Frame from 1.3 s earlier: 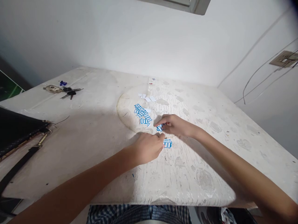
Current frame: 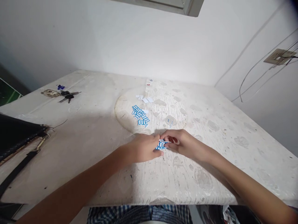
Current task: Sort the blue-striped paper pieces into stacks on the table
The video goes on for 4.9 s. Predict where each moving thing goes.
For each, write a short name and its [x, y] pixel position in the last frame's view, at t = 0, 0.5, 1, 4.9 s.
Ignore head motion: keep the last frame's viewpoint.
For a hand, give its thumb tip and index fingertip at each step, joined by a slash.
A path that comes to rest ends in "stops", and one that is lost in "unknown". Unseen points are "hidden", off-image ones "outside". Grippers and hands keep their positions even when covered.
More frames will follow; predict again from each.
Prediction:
white-backed paper pieces: [145, 99] [145, 99] [140, 95] hidden
left hand: [163, 152]/[158, 143] [161, 145]/[157, 144] [159, 146]/[157, 144] [156, 147]/[157, 145]
right hand: [169, 144]/[162, 143] [168, 123]/[166, 121] [142, 100]/[139, 95] unknown

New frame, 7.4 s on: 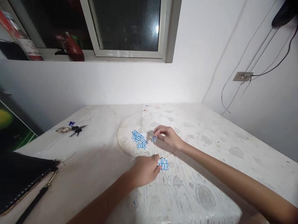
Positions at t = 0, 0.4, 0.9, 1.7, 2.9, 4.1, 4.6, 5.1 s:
white-backed paper pieces: [154, 138] [168, 154] hidden hidden hidden hidden hidden hidden
large bunch of blue-striped paper pieces: [138, 138] [138, 138] [138, 138] [138, 138] [136, 136] [163, 151] [164, 154] [166, 142]
left hand: [160, 165]/[157, 164] [160, 165]/[157, 166] [162, 168]/[158, 167] [158, 169]/[159, 168] [156, 170]/[158, 167] [164, 172]/[159, 169] [166, 165]/[160, 168] [166, 164]/[158, 168]
right hand: [156, 135]/[153, 137] [170, 153]/[168, 155] [167, 164]/[162, 164] [167, 167]/[165, 164] [137, 139]/[130, 134] [162, 147]/[164, 146] [163, 149]/[165, 148] [166, 138]/[169, 139]

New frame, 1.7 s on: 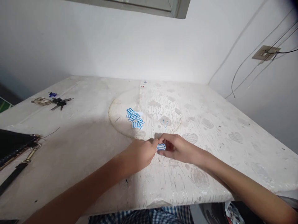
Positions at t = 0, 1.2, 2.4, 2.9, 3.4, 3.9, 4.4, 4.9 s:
stack of blue-striped paper pieces: [161, 147] [160, 148] [157, 147] [159, 146] [158, 146] [159, 146] [158, 146] [155, 151]
large bunch of blue-striped paper pieces: [133, 116] [129, 115] [160, 133] [160, 136] [164, 123] [168, 114] [167, 134] [158, 150]
left hand: [153, 150]/[154, 149] [150, 151]/[153, 148] [159, 154]/[153, 150] [162, 147]/[154, 150] [161, 146]/[152, 149] [158, 151]/[152, 149] [155, 151]/[153, 150] [157, 157]/[152, 152]
right hand: [162, 150]/[161, 146] [130, 118]/[122, 112] [160, 128]/[161, 128] [161, 131]/[163, 130] [165, 119]/[168, 120] [169, 111]/[171, 111] [166, 129]/[162, 129] [161, 149]/[148, 153]

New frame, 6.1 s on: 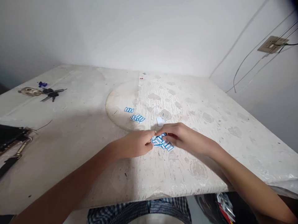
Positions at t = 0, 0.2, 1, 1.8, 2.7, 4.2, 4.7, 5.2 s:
blue-striped paper piece: [169, 146] [169, 146] [169, 146] [169, 146] [169, 146] [175, 153] [169, 143] hidden
left hand: [152, 143]/[147, 143] [151, 144]/[147, 144] [155, 142]/[149, 145] [156, 145]/[150, 144] [156, 142]/[151, 143] [155, 144]/[149, 144] [155, 146]/[150, 145] [158, 154]/[151, 145]
right hand: [167, 137]/[157, 139] [165, 138]/[162, 141] [166, 138]/[167, 140] [170, 135]/[171, 137] [168, 148]/[169, 138] [175, 149]/[164, 140] [171, 143]/[166, 143] [163, 145]/[171, 144]

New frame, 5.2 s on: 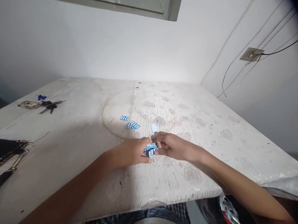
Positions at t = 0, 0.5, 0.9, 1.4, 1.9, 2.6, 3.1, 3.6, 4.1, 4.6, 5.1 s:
white-backed paper piece: [155, 128] [155, 128] [155, 128] [154, 128] [153, 148] hidden hidden hidden hidden hidden hidden
small bunch of blue-striped paper pieces: [133, 126] [133, 126] [133, 126] [133, 126] [133, 126] [132, 126] [130, 127] [143, 126] [151, 149] hidden hidden
left hand: [153, 160]/[146, 152] [150, 149]/[146, 151] [149, 151]/[146, 152] [149, 151]/[145, 152] [148, 152]/[146, 152] [149, 152]/[146, 151] [147, 154]/[146, 150] [148, 154]/[147, 149] [150, 157]/[148, 150] [151, 160]/[149, 153] [148, 152]/[147, 151]
right hand: [157, 152]/[164, 150] [157, 150]/[152, 145] [156, 136]/[151, 127] [159, 131]/[154, 129] [160, 153]/[161, 154] [136, 130]/[137, 128] [132, 131]/[133, 131] [142, 127]/[139, 128] [156, 152]/[149, 148] [149, 153]/[148, 147] [135, 122]/[133, 126]

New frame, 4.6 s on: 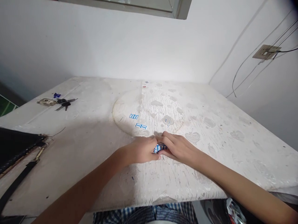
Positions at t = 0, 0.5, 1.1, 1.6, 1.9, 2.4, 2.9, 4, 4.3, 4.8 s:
stack of blue-striped paper pieces: [160, 148] [163, 148] [163, 148] [163, 149] [163, 148] [163, 148] [165, 151] [165, 154] [163, 154] [162, 154]
blue-striped paper piece: [134, 116] [134, 116] [137, 122] [137, 127] [153, 127] hidden hidden hidden hidden hidden
blue-striped paper piece: [141, 126] [141, 126] [141, 126] [139, 129] [152, 131] hidden hidden hidden hidden hidden
left hand: [161, 156]/[159, 150] [159, 149]/[156, 148] [158, 150]/[156, 148] [158, 150]/[155, 148] [158, 150]/[157, 147] [159, 152]/[158, 146] [161, 153]/[159, 152] [157, 155]/[161, 151] [154, 156]/[162, 149] [155, 157]/[161, 153]
right hand: [160, 150]/[159, 144] [146, 120]/[143, 124] [138, 126]/[139, 125] [140, 130]/[142, 129] [155, 131]/[155, 132] [168, 153]/[160, 139] [171, 156]/[163, 149] [174, 157]/[168, 153] [174, 158]/[166, 155] [172, 159]/[164, 157]

